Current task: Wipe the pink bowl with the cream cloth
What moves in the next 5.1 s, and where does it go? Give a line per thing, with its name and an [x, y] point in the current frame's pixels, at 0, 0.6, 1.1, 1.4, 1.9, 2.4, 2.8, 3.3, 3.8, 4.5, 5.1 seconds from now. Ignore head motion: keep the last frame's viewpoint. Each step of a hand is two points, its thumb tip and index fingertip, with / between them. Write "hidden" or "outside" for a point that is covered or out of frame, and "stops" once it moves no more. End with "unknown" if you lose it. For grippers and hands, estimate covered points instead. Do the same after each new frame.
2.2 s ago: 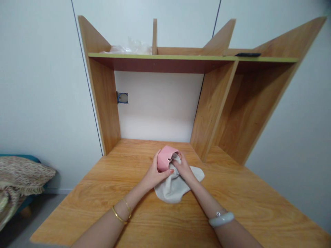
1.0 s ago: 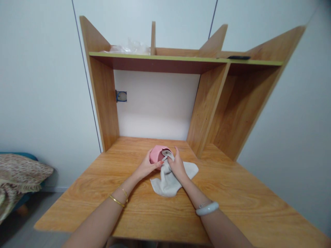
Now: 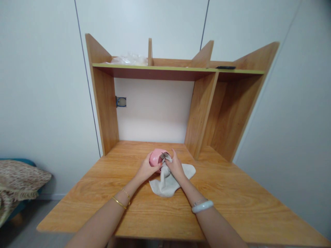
left hand: [161, 164]/[156, 152] [161, 165]/[155, 150] [162, 166]/[152, 149] [165, 165]/[160, 151] [163, 167]/[160, 155] [158, 171]/[159, 156] [163, 168]/[157, 155] [164, 168]/[159, 157] [161, 166]/[155, 152] [164, 168]/[159, 158] [161, 167]/[157, 160]

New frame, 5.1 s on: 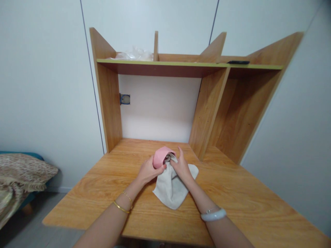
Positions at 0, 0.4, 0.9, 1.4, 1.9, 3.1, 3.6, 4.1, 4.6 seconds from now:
cream cloth: [171, 186] [172, 183] [176, 184] [176, 186] stops
left hand: [165, 167]/[161, 159] [161, 159]/[162, 155] [169, 168]/[161, 155] [167, 169]/[161, 154] [165, 169]/[158, 151] [168, 170]/[162, 159] [167, 165]/[160, 152] [167, 167]/[160, 153] [165, 164]/[155, 149]

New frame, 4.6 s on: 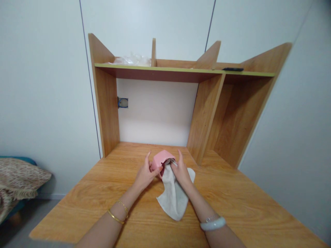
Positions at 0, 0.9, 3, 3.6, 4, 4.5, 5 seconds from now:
left hand: [162, 169]/[152, 154] [167, 176]/[161, 160] [165, 176]/[158, 161] [163, 172]/[157, 162] stops

